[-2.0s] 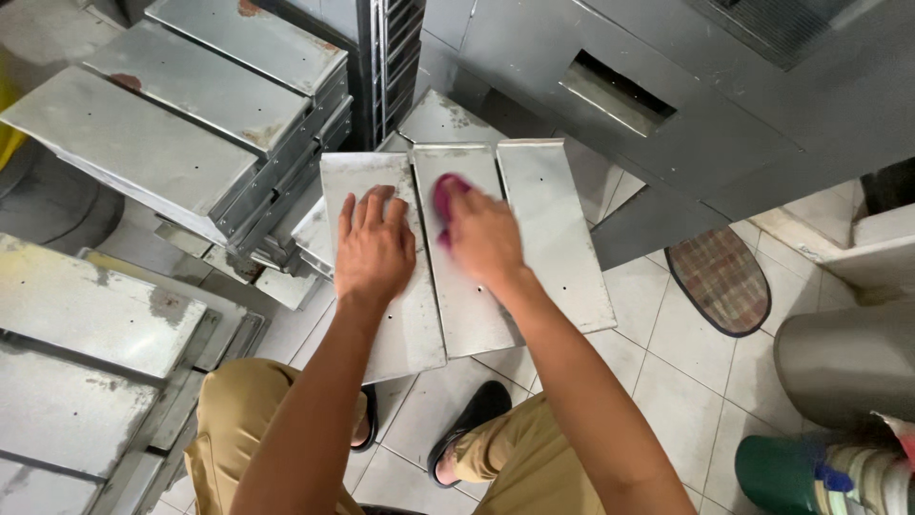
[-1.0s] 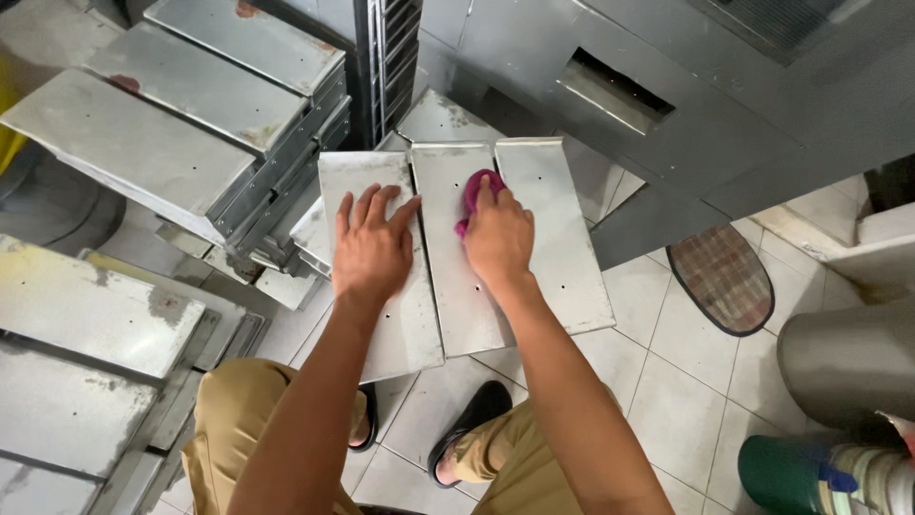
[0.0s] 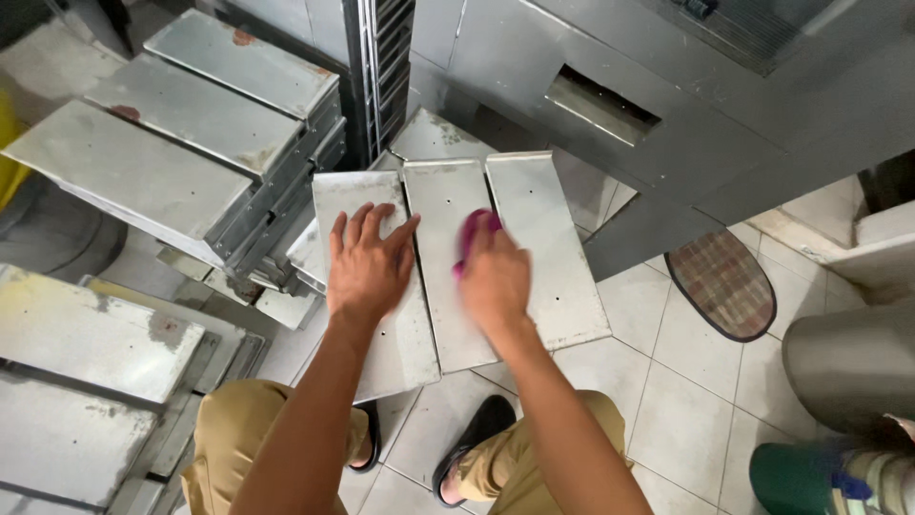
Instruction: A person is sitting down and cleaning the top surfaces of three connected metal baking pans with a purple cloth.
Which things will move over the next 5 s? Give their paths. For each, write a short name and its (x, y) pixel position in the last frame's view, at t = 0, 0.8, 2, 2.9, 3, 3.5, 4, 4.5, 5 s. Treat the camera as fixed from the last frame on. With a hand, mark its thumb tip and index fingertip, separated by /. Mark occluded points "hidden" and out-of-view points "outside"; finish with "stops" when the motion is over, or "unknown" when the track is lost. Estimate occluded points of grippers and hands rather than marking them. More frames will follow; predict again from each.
purple cloth: (478, 233) (440, 271) (435, 266) (492, 258) (434, 279) (494, 269) (451, 296) (464, 276) (497, 282)
right hand: (457, 267)/(484, 216) (425, 309)/(435, 252) (416, 305)/(426, 248) (477, 284)/(500, 245) (426, 306)/(424, 261) (493, 293)/(502, 255) (447, 325)/(444, 279) (455, 308)/(461, 261) (494, 303)/(503, 265)

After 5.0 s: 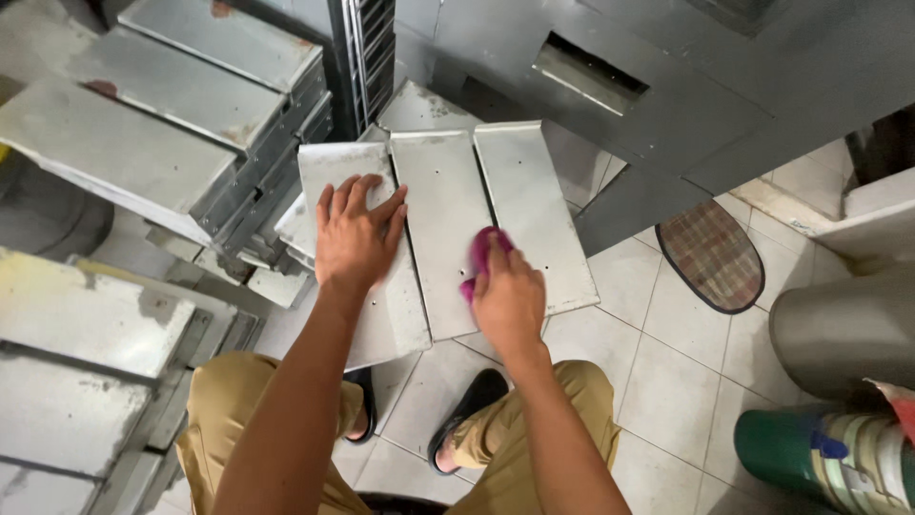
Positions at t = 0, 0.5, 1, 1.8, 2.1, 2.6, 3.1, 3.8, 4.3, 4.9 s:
purple cloth: (486, 253) (454, 297) (471, 302) (492, 296) (489, 303) (459, 341) (491, 349) (440, 363) (468, 351) (463, 352)
right hand: (484, 274)/(492, 237) (449, 322)/(446, 280) (457, 328)/(466, 286) (484, 321)/(494, 278) (481, 330)/(489, 285) (449, 378)/(446, 330) (497, 353)/(514, 342) (426, 357)/(443, 347) (472, 341)/(510, 337) (469, 339)/(510, 339)

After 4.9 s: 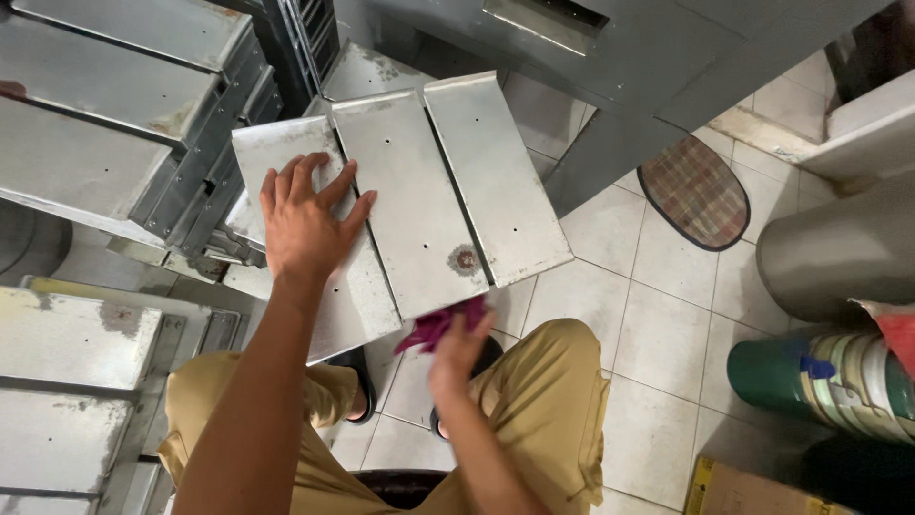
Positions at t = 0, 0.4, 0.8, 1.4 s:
purple cloth: (443, 325) (480, 310) (466, 317) (546, 279)
right hand: (447, 311)/(491, 306) (493, 300)/(512, 291) (474, 315)/(516, 303) (559, 270)/(573, 265)

